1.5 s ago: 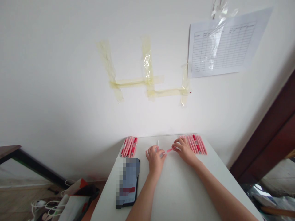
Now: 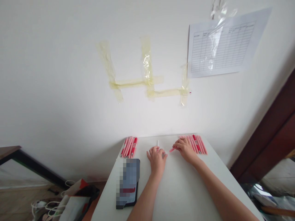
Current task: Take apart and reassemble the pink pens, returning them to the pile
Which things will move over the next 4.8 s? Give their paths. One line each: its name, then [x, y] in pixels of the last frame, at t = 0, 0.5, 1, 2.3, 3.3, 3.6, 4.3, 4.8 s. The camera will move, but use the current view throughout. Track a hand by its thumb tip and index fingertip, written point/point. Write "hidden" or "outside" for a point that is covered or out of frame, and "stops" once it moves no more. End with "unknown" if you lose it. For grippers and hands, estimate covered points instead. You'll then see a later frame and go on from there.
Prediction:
pink pen front barrel: hidden hidden hidden [157, 150] [165, 151] [163, 150] [156, 149] [154, 149]
white pen refill: [158, 145] [158, 145] [158, 145] [158, 144] [170, 149] [170, 146] [174, 144] [163, 148]
left hand: [165, 156]/[165, 154] [165, 154]/[165, 154] [163, 153]/[163, 152] [156, 150]/[156, 153] [163, 153]/[163, 152] [160, 152]/[160, 151] [154, 150]/[154, 151] [153, 148]/[152, 152]
right hand: [176, 147]/[172, 148] [174, 150]/[170, 152] [176, 149]/[173, 151] [174, 150]/[171, 148] [172, 149]/[170, 149] [175, 146]/[173, 146] [175, 144]/[172, 144] [165, 144]/[163, 146]

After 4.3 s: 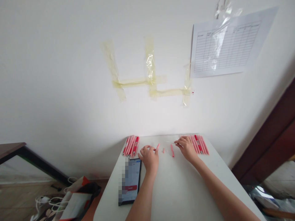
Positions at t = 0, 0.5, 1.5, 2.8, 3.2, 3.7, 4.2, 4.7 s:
pink pen front barrel: [158, 148] [156, 149] [156, 148] [162, 149] [165, 150] [166, 150] [165, 150] [160, 148]
white pen refill: [175, 144] [165, 148] [162, 150] stops
left hand: [156, 149]/[156, 151] [155, 148]/[153, 151] [155, 148]/[154, 152] [160, 151]/[160, 151] [161, 152]/[163, 151] [160, 151]/[163, 150] [161, 150]/[164, 149] [158, 149]/[159, 149]
right hand: [177, 144]/[174, 143] [167, 143]/[164, 145] [164, 147]/[160, 149] [172, 149]/[169, 146] [171, 150]/[169, 148] [172, 150]/[168, 149] [171, 150]/[168, 150] [173, 147]/[170, 145]

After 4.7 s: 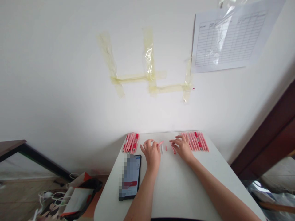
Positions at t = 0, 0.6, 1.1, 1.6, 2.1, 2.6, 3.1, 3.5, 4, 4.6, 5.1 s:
small clear pen part: [170, 142] [167, 149] [165, 155] [165, 155] [165, 154] [165, 154] [165, 154] [165, 153] [166, 153] hidden hidden
right hand: [173, 144]/[169, 142] [168, 150]/[166, 148] [166, 156]/[164, 153] [166, 156]/[164, 153] [173, 143]/[168, 141] [177, 146]/[171, 145] [177, 144]/[171, 143] [166, 153]/[167, 152] [166, 154]/[166, 154] [170, 148]/[168, 148] [172, 144]/[171, 144]

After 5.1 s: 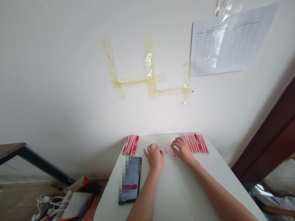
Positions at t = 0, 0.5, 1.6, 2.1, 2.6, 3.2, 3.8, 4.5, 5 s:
pink pen front barrel: hidden hidden hidden hidden hidden hidden [159, 148] [167, 149] [166, 148]
white pen refill: [164, 147] [162, 147] [161, 148] [162, 149] [162, 149] [163, 147] [172, 138] [176, 138] [174, 141]
left hand: [160, 151]/[161, 151] [159, 149]/[161, 149] [164, 148]/[165, 148] [166, 149]/[167, 150] [166, 149]/[166, 149] [165, 150]/[165, 147] [158, 149]/[158, 150] [166, 151]/[167, 150] [165, 150]/[166, 148]

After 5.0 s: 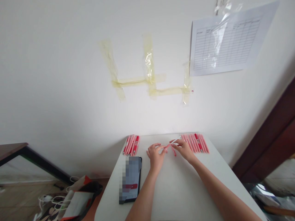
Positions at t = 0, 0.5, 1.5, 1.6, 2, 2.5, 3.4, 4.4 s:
pink pen front barrel: [166, 147] [165, 147] [157, 148] [158, 148] [158, 149] [161, 149] hidden hidden
white pen refill: [174, 141] [169, 144] [160, 144] [160, 144] [161, 144] [163, 146] [162, 145] [161, 145]
left hand: [165, 150]/[166, 148] [164, 149]/[165, 148] [156, 148]/[156, 150] [157, 148]/[156, 151] [158, 149]/[157, 149] [162, 151]/[162, 150] [165, 153]/[166, 154] [163, 152]/[164, 152]
right hand: [172, 144]/[170, 144] [173, 144]/[172, 134] [172, 148]/[168, 146] [172, 149]/[167, 148] [171, 151]/[164, 150] [172, 151]/[165, 152] [169, 151]/[165, 152] [172, 147]/[170, 148]

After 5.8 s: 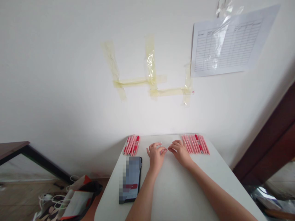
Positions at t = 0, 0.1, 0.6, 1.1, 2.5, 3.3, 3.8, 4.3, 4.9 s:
pink pen rear barrel: hidden hidden hidden [175, 151] [171, 147] [173, 144] [173, 144] [175, 142] [176, 142]
left hand: [165, 151]/[167, 150] [166, 151]/[167, 150] [166, 152]/[167, 151] [164, 151]/[165, 150] [164, 150]/[165, 149] [162, 152]/[161, 149] [161, 151]/[161, 152] [159, 149]/[160, 149] [160, 150]/[161, 148]
right hand: [170, 148]/[168, 150] [170, 148]/[169, 150] [171, 148]/[169, 148] [177, 149]/[171, 150] [173, 147]/[170, 147] [173, 145]/[172, 144] [173, 145]/[173, 144] [176, 143]/[175, 142] [178, 143]/[176, 141]

